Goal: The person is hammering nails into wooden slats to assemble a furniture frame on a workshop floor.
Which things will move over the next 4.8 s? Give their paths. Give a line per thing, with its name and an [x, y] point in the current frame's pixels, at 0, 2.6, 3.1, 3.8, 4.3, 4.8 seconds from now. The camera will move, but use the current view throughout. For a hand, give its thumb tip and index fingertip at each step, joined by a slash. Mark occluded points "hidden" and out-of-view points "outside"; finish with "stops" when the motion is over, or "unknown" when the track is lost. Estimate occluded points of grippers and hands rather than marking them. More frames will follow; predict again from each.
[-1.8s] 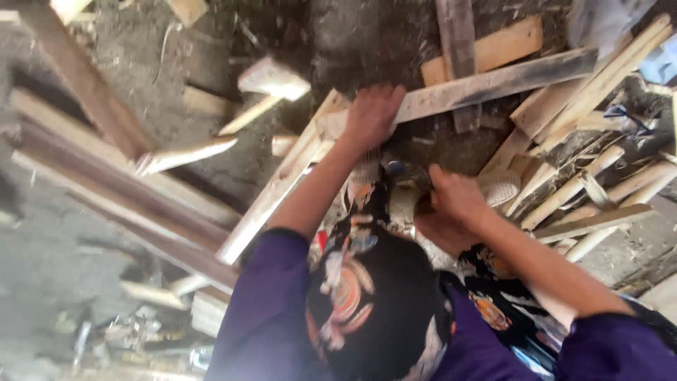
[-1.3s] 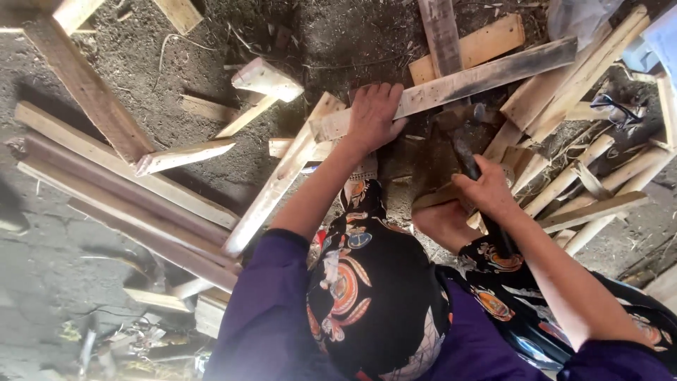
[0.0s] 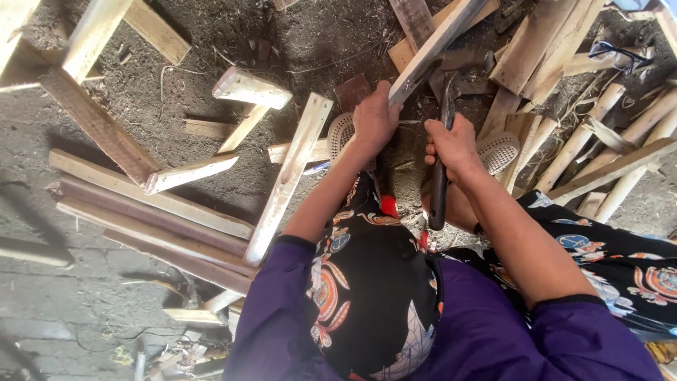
claw hammer with dark handle: [446, 116] [453, 112] [451, 105] [496, 110] [484, 120] [480, 125]
long slat with grey stain: [439, 42] hidden hidden [416, 72] [415, 79] [427, 50]
right hand: [428, 120]/[432, 128] [471, 130]/[474, 114] [477, 108]/[467, 98] [487, 122]/[501, 120] [472, 128]/[476, 131] [464, 111]/[483, 99]

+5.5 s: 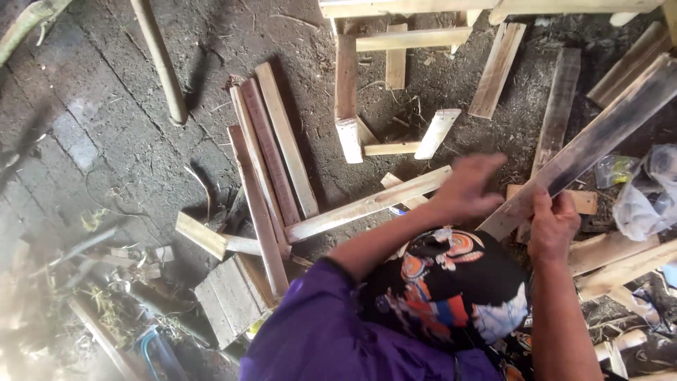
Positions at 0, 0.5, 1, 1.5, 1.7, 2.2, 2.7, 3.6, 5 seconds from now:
long slat with grey stain: [582, 151] [635, 147] outside outside [652, 109] [567, 13] outside [360, 10] [348, 16]
left hand: [494, 193]/[501, 159] [361, 146]/[324, 123] [349, 177]/[322, 156] [359, 128]/[349, 118] [357, 127]/[349, 119] [350, 108]/[345, 101] [340, 128]/[339, 112] [343, 147]/[334, 129] [344, 107]/[330, 85]
right hand: [538, 189]/[536, 187] [618, 157]/[622, 166] outside [627, 171]/[640, 181] [587, 156]/[601, 158] [501, 60]/[517, 34] [420, 33]/[424, 9] [358, 27]/[356, 14] [351, 27]/[344, 17]

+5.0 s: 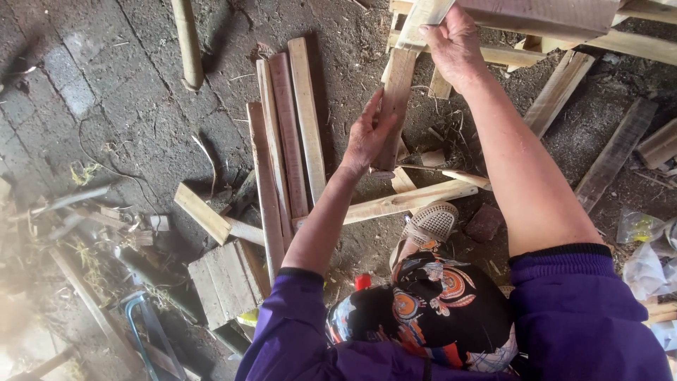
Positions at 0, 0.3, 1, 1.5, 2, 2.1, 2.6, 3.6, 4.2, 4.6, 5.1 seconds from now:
long slat with grey stain: [425, 16] [431, 13] [427, 8] [420, 7] [413, 13] [414, 14] [416, 14] [444, 27] [474, 147] [484, 149] [473, 150]
partly assembled wooden frame: [386, 143] [388, 144] [390, 137] [389, 140] [389, 143] [389, 144] [390, 145] [452, 178] [607, 250] [603, 208] [577, 189]
left hand: [392, 117]/[380, 87] [400, 56]/[390, 24] [406, 36]/[411, 28] [397, 39]/[402, 20] [402, 53]/[400, 26] [402, 51]/[400, 30] [404, 52]/[401, 24] [414, 72]/[406, 58] [447, 143]/[440, 144] [452, 149]/[448, 149] [449, 173]/[440, 157]
right hand: [424, 29]/[420, 16] [422, 30]/[418, 11] [387, 109]/[384, 113] [384, 113]/[380, 116] [384, 114]/[380, 115] [384, 114]/[380, 115] [384, 140]/[389, 133] [447, 193]/[451, 162] [593, 262]/[596, 216] [538, 204]/[538, 199] [518, 185]/[521, 186]

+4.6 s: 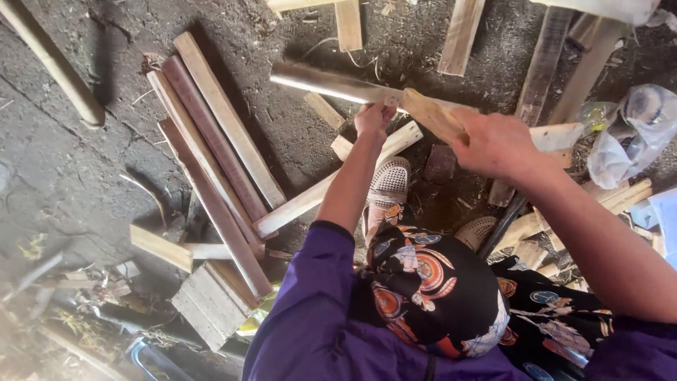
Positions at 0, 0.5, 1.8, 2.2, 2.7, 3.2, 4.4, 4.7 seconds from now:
long slat with grey stain: [389, 97] [435, 123] stops
partly assembled wooden frame: [518, 122] [495, 108] [477, 116] [479, 132] [476, 134] [448, 126] [503, 116] [505, 118]
left hand: [379, 102]/[377, 103] [382, 128]/[369, 114] [413, 122]/[424, 97] [410, 129]/[419, 101] [404, 110]/[398, 103] [414, 132]/[413, 106] [455, 134]/[451, 118] [454, 132]/[455, 115]
right hand: [456, 138]/[458, 132] [438, 123]/[443, 122] [487, 77]/[506, 46] [549, 119]/[564, 106] [579, 128]/[545, 108] [433, 128]/[437, 133] [414, 167]/[423, 146] [410, 175]/[418, 157]

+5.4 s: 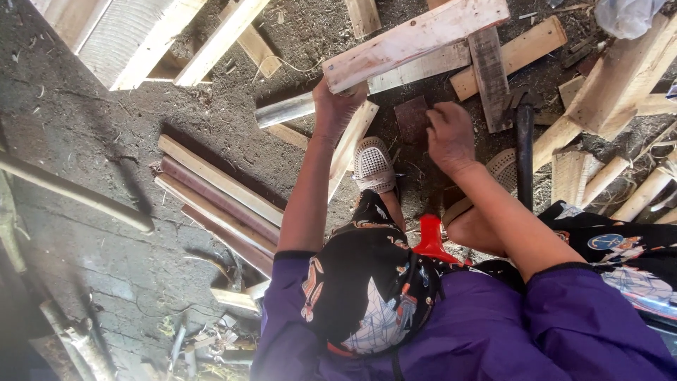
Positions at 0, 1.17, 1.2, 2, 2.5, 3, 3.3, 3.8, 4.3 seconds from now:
claw hammer with dark handle: [525, 151] [528, 123] [525, 124] [488, 134] [476, 145] [459, 169] [453, 152] [437, 156] [389, 147]
partly assembled wooden frame: [419, 40] [419, 34] [418, 33] [421, 29] [424, 32] [434, 23] [468, 7] [476, 30] [475, 31]
left hand: [351, 76]/[345, 63] [360, 92]/[350, 81] [360, 91]/[350, 81] [363, 89]/[357, 69] [362, 90]/[358, 66] [373, 81]/[362, 60] [411, 70]/[394, 49] [416, 73]/[403, 54] [400, 85]/[385, 55]
right hand: [431, 129]/[430, 112] [520, 135]/[537, 133] [517, 135]/[534, 132] [489, 145]/[504, 138] [474, 150]/[487, 146] [475, 166]/[486, 167] [463, 157]/[477, 162] [458, 159]/[465, 163] [430, 146]/[435, 148]

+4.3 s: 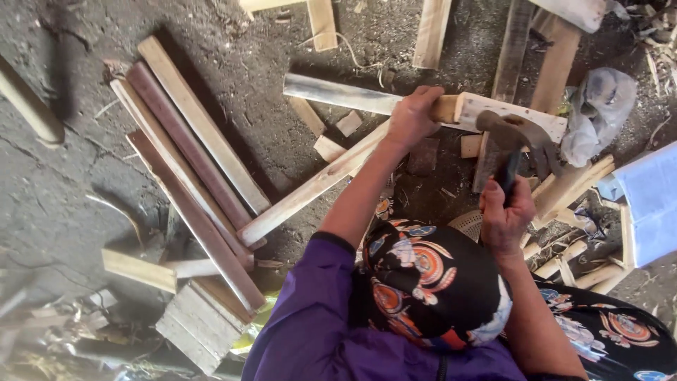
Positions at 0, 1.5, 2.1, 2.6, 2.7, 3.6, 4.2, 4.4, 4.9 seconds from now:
claw hammer with dark handle: [510, 164] [501, 147] [500, 147] [521, 126] [485, 125] [533, 123] [611, 130] [480, 125] [484, 122]
partly assembled wooden frame: [518, 113] [508, 88] [508, 91] [498, 101] [509, 104] [490, 99] [500, 101] [505, 103] [508, 101]
left hand: [436, 124]/[442, 94] [427, 109]/[438, 87] [426, 110]/[438, 91] [427, 117]/[440, 88] [427, 118]/[438, 88] [426, 116]/[435, 89] [423, 114]/[434, 90] [422, 118]/[431, 92] [421, 111]/[430, 91]
right hand: [492, 180]/[490, 183] [490, 165]/[495, 163] [488, 165]/[493, 164] [503, 148]/[507, 154] [474, 146]/[480, 149] [513, 148]/[517, 154] [556, 147]/[561, 145] [476, 145]/[483, 146] [482, 143]/[494, 136]

